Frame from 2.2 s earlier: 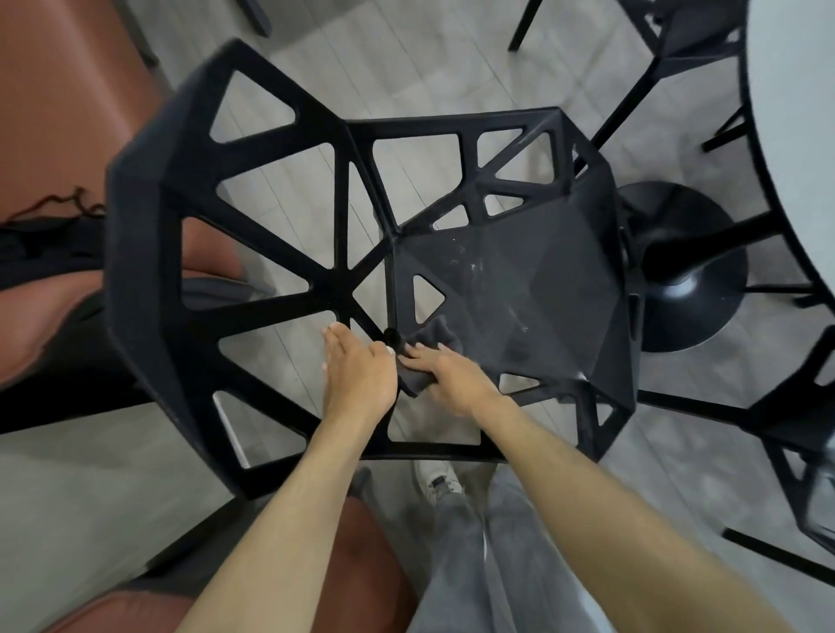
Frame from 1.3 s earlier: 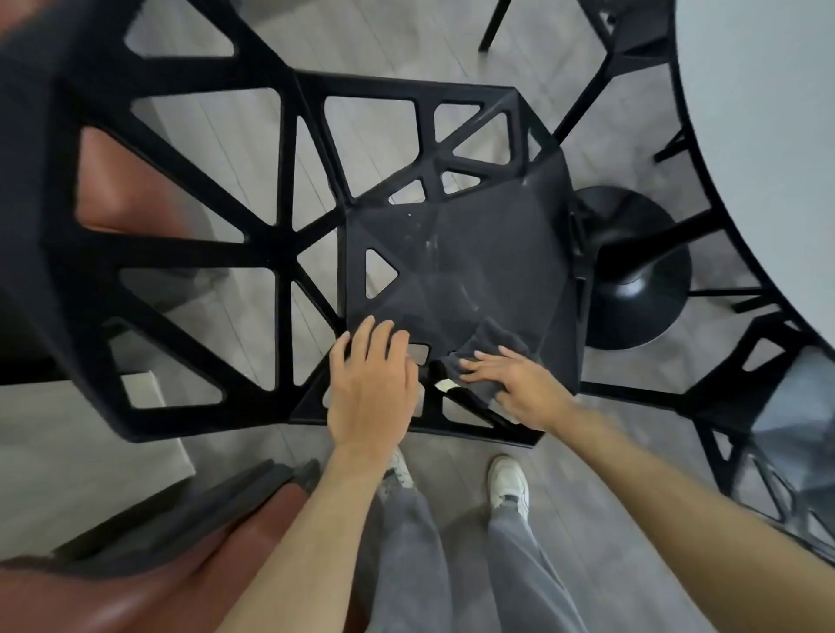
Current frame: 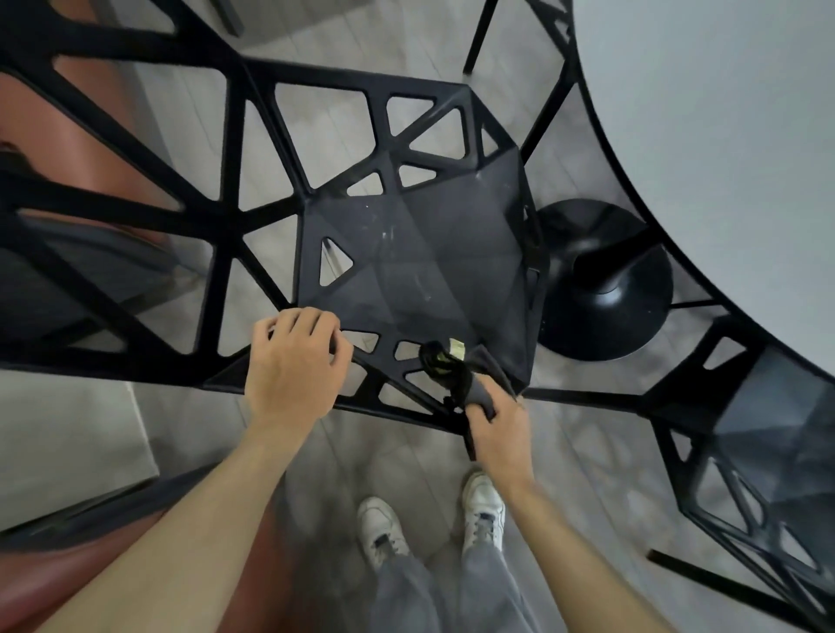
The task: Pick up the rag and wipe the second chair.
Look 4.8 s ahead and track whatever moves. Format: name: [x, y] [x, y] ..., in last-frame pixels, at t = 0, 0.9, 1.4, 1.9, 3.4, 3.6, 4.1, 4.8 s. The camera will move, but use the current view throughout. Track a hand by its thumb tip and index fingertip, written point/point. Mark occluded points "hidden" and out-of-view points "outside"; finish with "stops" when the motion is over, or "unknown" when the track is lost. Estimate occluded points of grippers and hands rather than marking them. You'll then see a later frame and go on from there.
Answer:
dark gray rag with a tag: [461, 375] [450, 368] [374, 430] [438, 362] [390, 381] [378, 400] [417, 367] [445, 296]
black geometric cut-out chair: [326, 261] [307, 307] [278, 329] [274, 318] [239, 331] [242, 327] [247, 320] [243, 318]
left hand: [330, 327]/[324, 327] [330, 338]/[339, 330] [251, 338]/[255, 335] [271, 331]/[261, 339] [199, 316]/[172, 349] [204, 318]/[180, 346] [214, 320]/[189, 342] [214, 320]/[188, 341]
right hand: [472, 406]/[458, 376] [471, 383]/[464, 383] [389, 448]/[383, 428] [444, 382]/[428, 346] [378, 407]/[384, 368] [378, 422]/[370, 389] [404, 382]/[410, 350] [437, 305]/[455, 275]

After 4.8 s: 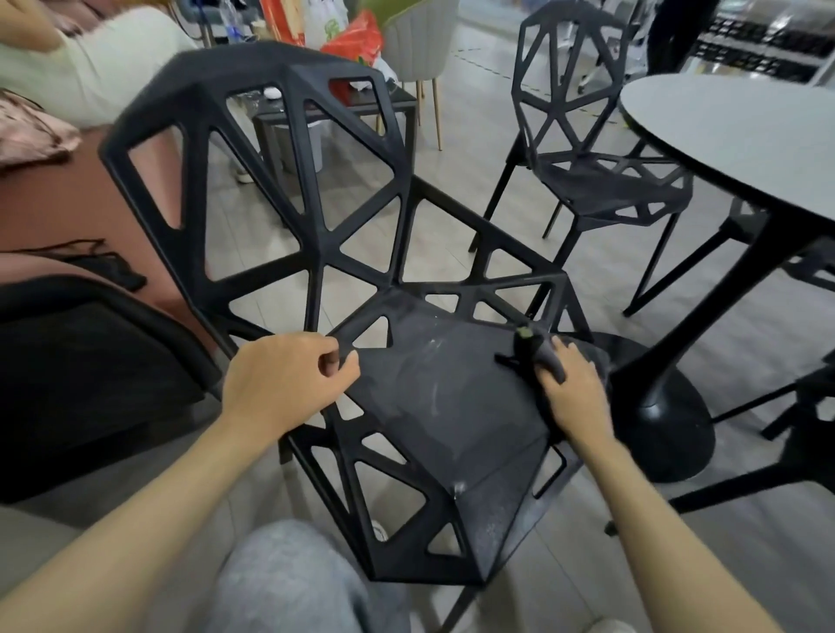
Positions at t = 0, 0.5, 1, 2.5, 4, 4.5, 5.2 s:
dark gray rag with a tag: [548, 362] [464, 461] [511, 336] [462, 380] [387, 379] [395, 340] [394, 301]
black geometric cut-out chair: [385, 350] [382, 353] [376, 350] [372, 346] [373, 346] [361, 329] [354, 331]
left hand: [353, 352]/[319, 378] [350, 352]/[317, 375] [344, 343]/[313, 368] [341, 344]/[312, 371] [345, 352]/[321, 368] [321, 317]/[302, 335] [310, 320]/[298, 333]
right hand: [543, 369]/[553, 342] [455, 494]/[444, 450] [496, 357]/[499, 329] [464, 395]/[452, 360] [369, 402]/[365, 363] [388, 354]/[390, 321] [381, 317]/[390, 286]

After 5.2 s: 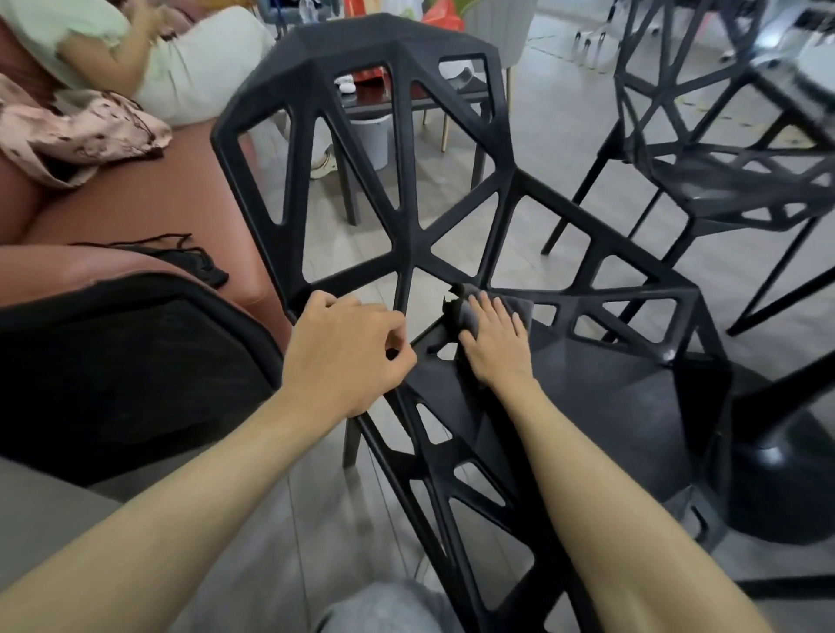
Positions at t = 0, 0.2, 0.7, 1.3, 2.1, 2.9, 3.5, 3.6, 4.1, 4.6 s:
dark gray rag with a tag: [483, 311] [468, 326] [478, 311] [486, 310] [464, 376] [592, 446] [595, 478] [616, 433] [614, 335] [651, 372]
black geometric cut-out chair: [457, 350] [461, 346] [459, 356] [465, 353] [474, 356] [490, 370] [496, 373] [497, 366] [486, 342] [522, 334]
left hand: [408, 335]/[392, 348] [410, 335]/[394, 350] [412, 334]/[396, 351] [410, 335]/[393, 356] [414, 337]/[389, 354] [411, 318]/[394, 349] [444, 399]/[439, 387] [443, 399]/[437, 385] [450, 386]/[446, 384] [447, 323]/[430, 336]
right hand: [468, 328]/[478, 293] [456, 349]/[456, 313] [469, 333]/[469, 298] [474, 338]/[468, 303] [454, 398]/[441, 357] [572, 474]/[578, 428] [595, 506]/[593, 453] [601, 456]/[603, 413] [614, 350]/[626, 326] [640, 378]/[663, 358]

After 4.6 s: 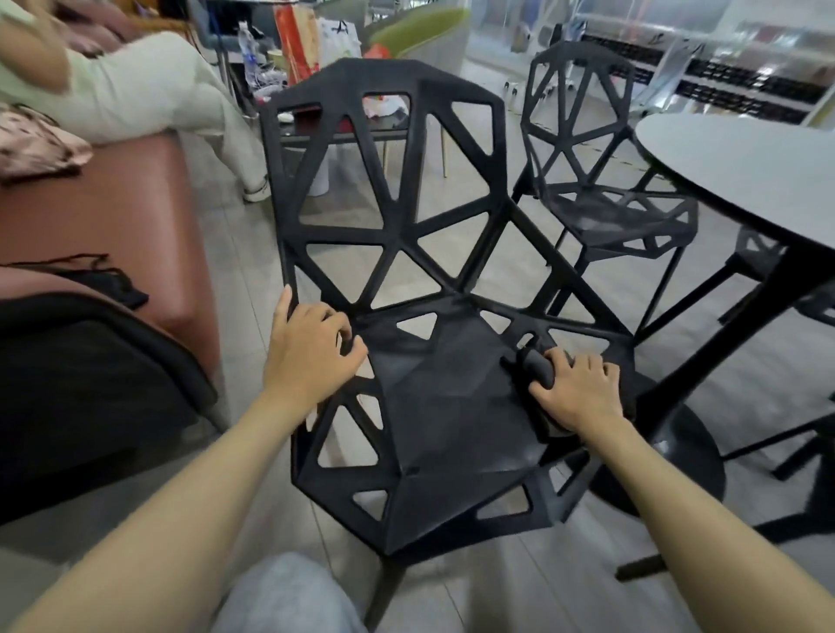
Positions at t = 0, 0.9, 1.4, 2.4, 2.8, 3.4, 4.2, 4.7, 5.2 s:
dark gray rag with a tag: [543, 376] [528, 513] [541, 497] [552, 555] [594, 486] [584, 467] [547, 418] [547, 417] [534, 390]
black geometric cut-out chair: [431, 346] [452, 379] [463, 391] [460, 395] [457, 390] stops
left hand: [360, 336]/[345, 348] [476, 427]/[477, 407] [487, 442]/[484, 422] [476, 454]/[483, 411] [477, 450]/[481, 408] [477, 455]/[479, 413] [468, 448]/[470, 410] [465, 448]/[465, 407] [461, 446]/[460, 413]
right hand: [533, 382]/[553, 364] [526, 587]/[544, 542] [553, 542]/[546, 495] [565, 617]/[551, 549] [605, 514]/[590, 469] [605, 468]/[603, 449] [583, 458]/[563, 422] [578, 453]/[569, 429] [555, 408]/[552, 393]

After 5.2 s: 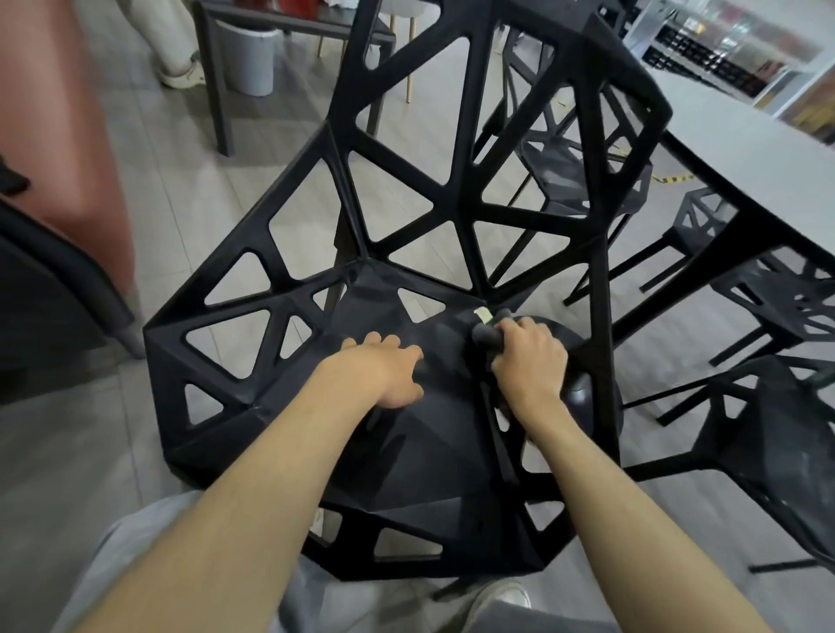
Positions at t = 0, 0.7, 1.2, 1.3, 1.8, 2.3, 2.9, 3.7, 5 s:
dark gray rag with a tag: [491, 335] [481, 323] [484, 398] [491, 427] [558, 491] [583, 384] [584, 420] [567, 343] [566, 270]
left hand: [418, 386]/[417, 353] [418, 384]/[416, 354] [414, 391]/[411, 359] [418, 396]/[413, 364] [452, 411]/[455, 376] [533, 452]/[538, 423] [537, 466]/[544, 428] [558, 486]/[545, 430] [552, 481]/[539, 430]
right hand: [509, 355]/[507, 340] [503, 341]/[496, 324] [510, 409]/[491, 390] [516, 454]/[495, 429] [581, 538]/[548, 494] [608, 408]/[583, 378] [596, 449]/[582, 414] [603, 352]/[586, 332] [577, 253]/[571, 250]

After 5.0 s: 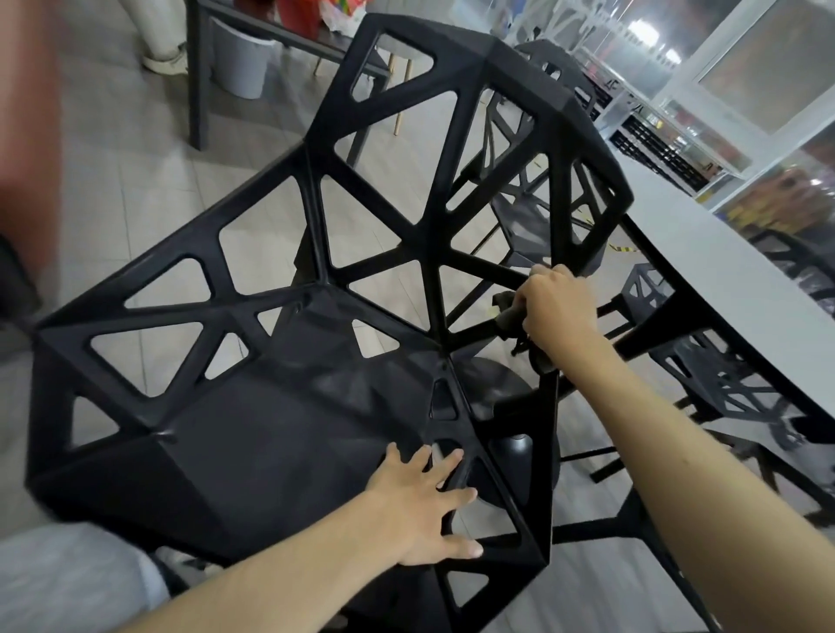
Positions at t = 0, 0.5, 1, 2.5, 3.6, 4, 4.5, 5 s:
dark gray rag with a tag: [518, 324] [458, 384] [524, 423] [525, 568] [513, 302] [434, 267] [554, 209] [548, 267]
left hand: [477, 545]/[472, 485] [472, 552]/[471, 482] [440, 501]/[429, 444] [395, 489]/[413, 428] [391, 428]/[403, 375] [393, 420]/[402, 369] [395, 426]/[405, 373] [394, 417]/[405, 364]
right hand: [530, 309]/[525, 305] [478, 375]/[472, 366] [545, 433]/[538, 421] [529, 608]/[525, 560] [521, 314]/[526, 292] [447, 280]/[448, 251] [571, 211]/[575, 180] [566, 284]/[563, 264]

